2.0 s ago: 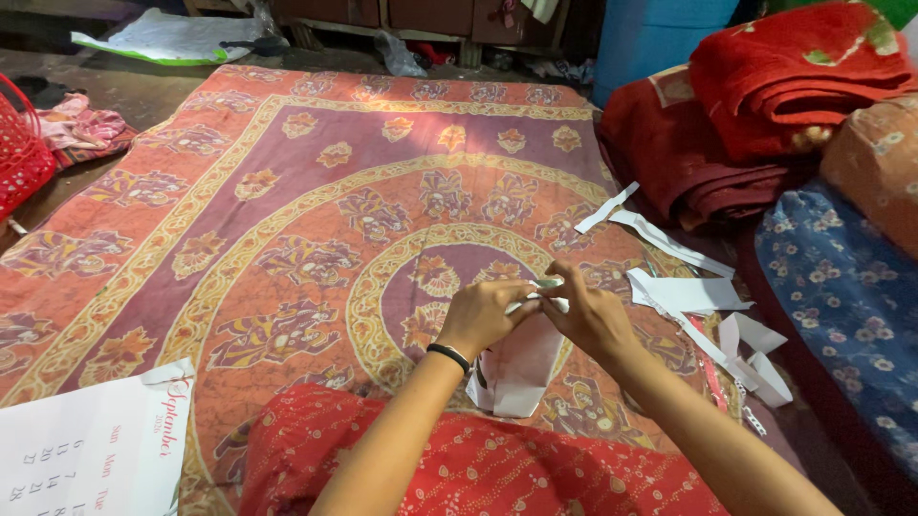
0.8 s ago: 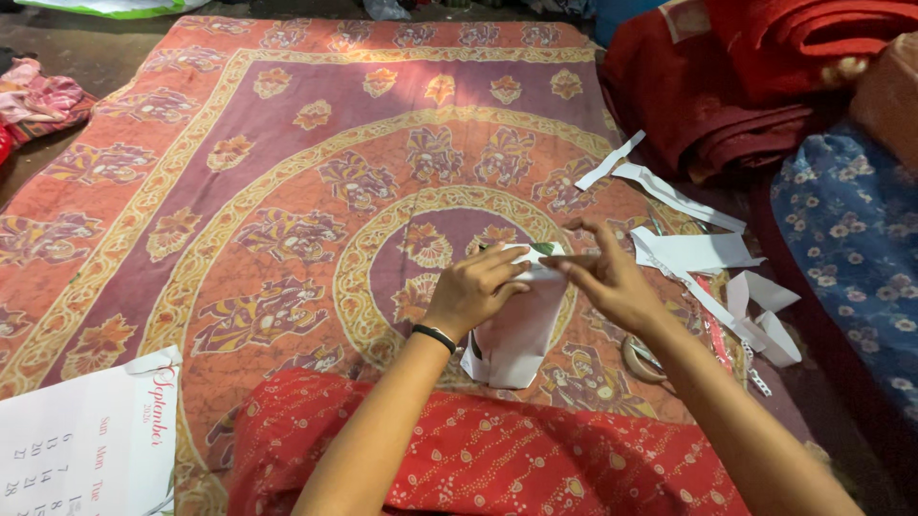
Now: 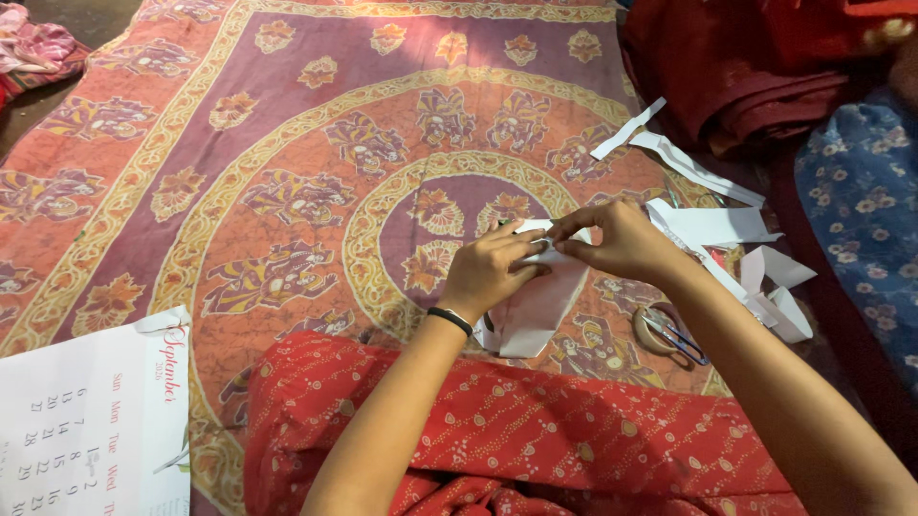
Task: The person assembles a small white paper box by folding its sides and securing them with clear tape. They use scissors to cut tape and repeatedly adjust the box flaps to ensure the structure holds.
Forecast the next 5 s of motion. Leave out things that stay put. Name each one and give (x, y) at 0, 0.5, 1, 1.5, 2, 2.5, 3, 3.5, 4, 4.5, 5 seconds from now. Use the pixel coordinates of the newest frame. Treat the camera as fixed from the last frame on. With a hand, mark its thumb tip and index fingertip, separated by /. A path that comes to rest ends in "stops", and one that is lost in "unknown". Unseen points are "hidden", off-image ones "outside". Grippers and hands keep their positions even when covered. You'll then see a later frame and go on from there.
white floral paper-wrapped box: (534, 291) (533, 293) (539, 291) (543, 290) (544, 291) (540, 293) (534, 294) (535, 291) (529, 291) (553, 227) (574, 231)
left hand: (540, 269)/(539, 250) (544, 273)/(540, 251) (544, 278)/(551, 251) (550, 277)/(547, 261) (553, 276)/(552, 258) (531, 264)/(566, 254) (537, 281)/(559, 245) (541, 278)/(562, 252) (534, 288)/(484, 196) (544, 269)/(537, 203) (576, 258)/(533, 179)
right hand: (564, 249)/(556, 237) (561, 255)/(559, 246) (565, 263)/(571, 229) (568, 260)/(569, 195) (554, 250)/(551, 204) (550, 211)/(563, 223) (581, 190)/(563, 229) (545, 237)/(558, 244) (571, 280)/(577, 224) (583, 250)/(591, 199) (585, 289)/(646, 188)

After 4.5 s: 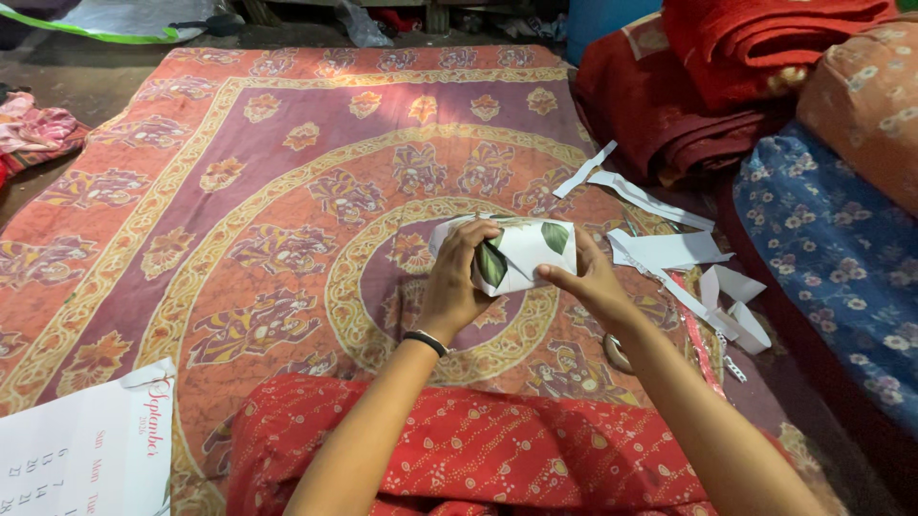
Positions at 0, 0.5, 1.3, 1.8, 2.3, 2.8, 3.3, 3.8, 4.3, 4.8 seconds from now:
white floral paper-wrapped box: (514, 254) (530, 254) (529, 266) (488, 237) (508, 265) (526, 305) (506, 298) (520, 289) (528, 278) (525, 284)
left hand: (509, 291)/(494, 231) (534, 278)/(489, 212) (537, 289)/(496, 227) (504, 297)/(522, 285) (492, 321)/(507, 314) (507, 326)/(505, 267) (495, 314)/(461, 273) (509, 337)/(483, 281) (507, 332)/(500, 287) (484, 317)/(485, 280)
right hand: (541, 272)/(548, 228) (548, 306)/(589, 214) (542, 294)/(544, 248) (565, 248)/(547, 273) (553, 285)/(534, 294) (545, 285)/(529, 274) (528, 295)/(544, 285) (547, 318)/(551, 302) (559, 333)/(576, 299) (559, 320)/(560, 291)

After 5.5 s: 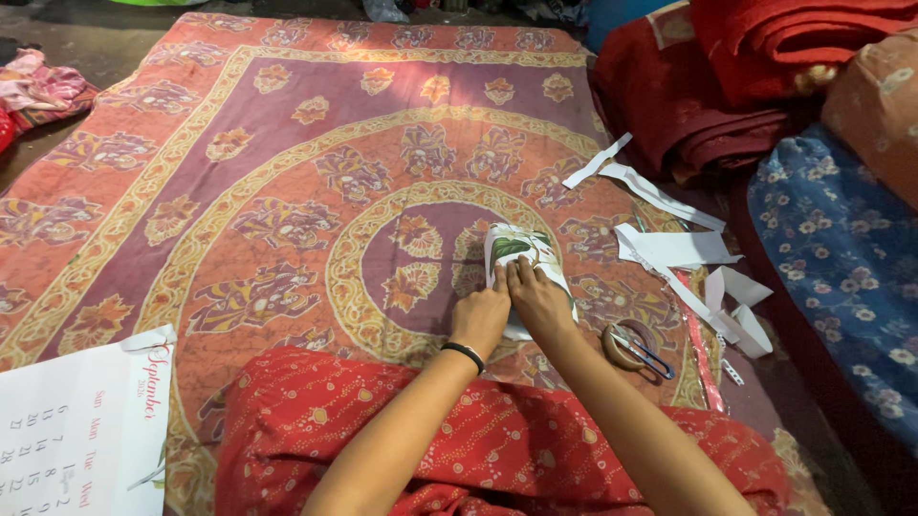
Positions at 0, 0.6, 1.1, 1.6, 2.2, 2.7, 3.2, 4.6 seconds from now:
white floral paper-wrapped box: (525, 269) (523, 269) (531, 271) (533, 267) (535, 263) (530, 270) (528, 277) (528, 296)
left hand: (495, 301)/(492, 262) (501, 302)/(492, 267) (500, 295)/(491, 266) (505, 293)/(502, 258) (515, 289)/(505, 257) (491, 286)/(488, 256) (489, 280)/(484, 255) (491, 239)/(488, 250)
right hand: (520, 290)/(507, 264) (562, 298)/(556, 261) (575, 303)/(560, 267) (545, 295)/(534, 265) (584, 285)/(587, 255) (574, 296)/(572, 277) (574, 299)/(580, 274) (597, 258)/(588, 276)

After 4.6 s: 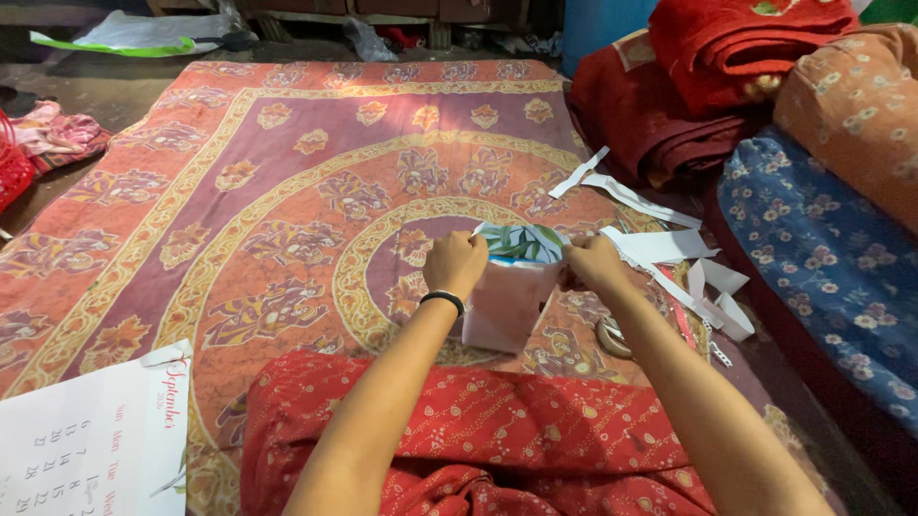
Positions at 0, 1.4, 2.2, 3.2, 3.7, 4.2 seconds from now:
white floral paper-wrapped box: (511, 287) (501, 254) (505, 232) (514, 232) (510, 236) (512, 242)
left hand: (474, 237)/(473, 249) (498, 294)/(472, 236) (511, 254)/(463, 229) (494, 227)/(482, 230) (496, 216)/(480, 233) (452, 224)/(472, 226)
right hand: (569, 249)/(562, 266) (515, 288)/(509, 269) (500, 287)/(510, 251) (487, 284)/(498, 236) (485, 278)/(489, 240) (476, 268)/(494, 241)

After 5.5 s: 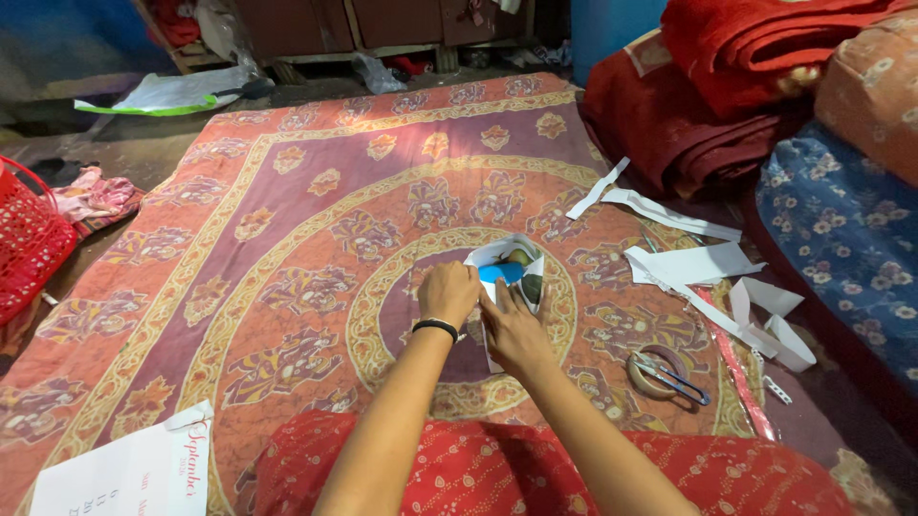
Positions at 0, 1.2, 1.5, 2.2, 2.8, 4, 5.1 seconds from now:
roll of clear tape: (656, 371) (656, 371) (656, 371) (656, 371) (656, 371) (607, 310) (500, 328)
small blue-handled scissors: (670, 380) (670, 380) (670, 380) (670, 380) (670, 380) (633, 345) (571, 348)
left hand: (470, 265)/(462, 283) (488, 293)/(483, 308) (489, 304)/(463, 289) (491, 301)/(467, 280) (490, 306)/(465, 283) (561, 342)/(568, 311) (512, 372)/(521, 350)
right hand: (485, 315)/(481, 284) (533, 277)/(538, 281) (528, 268)/(535, 279) (529, 271)/(534, 266) (524, 293)/(531, 272) (621, 332)/(622, 338) (532, 334)/(531, 304)

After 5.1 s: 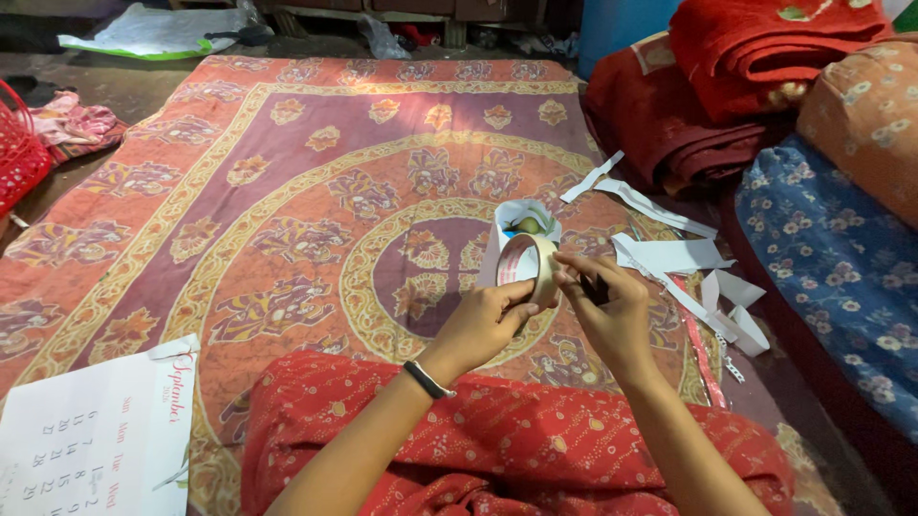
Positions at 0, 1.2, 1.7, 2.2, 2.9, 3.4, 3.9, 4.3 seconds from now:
roll of clear tape: (526, 272) (507, 328) (505, 324) (488, 338) (517, 344) (547, 348) (545, 345) (542, 338)
small blue-handled scissors: (594, 288) (554, 283) (568, 276) (604, 320) (621, 321) (622, 304) (611, 297) (611, 298)
left hand: (535, 310)/(542, 294) (535, 309)/(524, 269) (528, 273)/(526, 266) (515, 270)/(519, 266) (533, 264)/(537, 268) (543, 268)/(552, 272) (546, 267)/(553, 271) (540, 258)/(546, 261)
right hand: (558, 276)/(560, 251) (537, 285)/(545, 274) (547, 282)/(550, 257) (588, 315)/(569, 274) (588, 306)/(573, 321) (576, 297)/(587, 322) (568, 295)/(585, 316) (570, 293)/(588, 314)

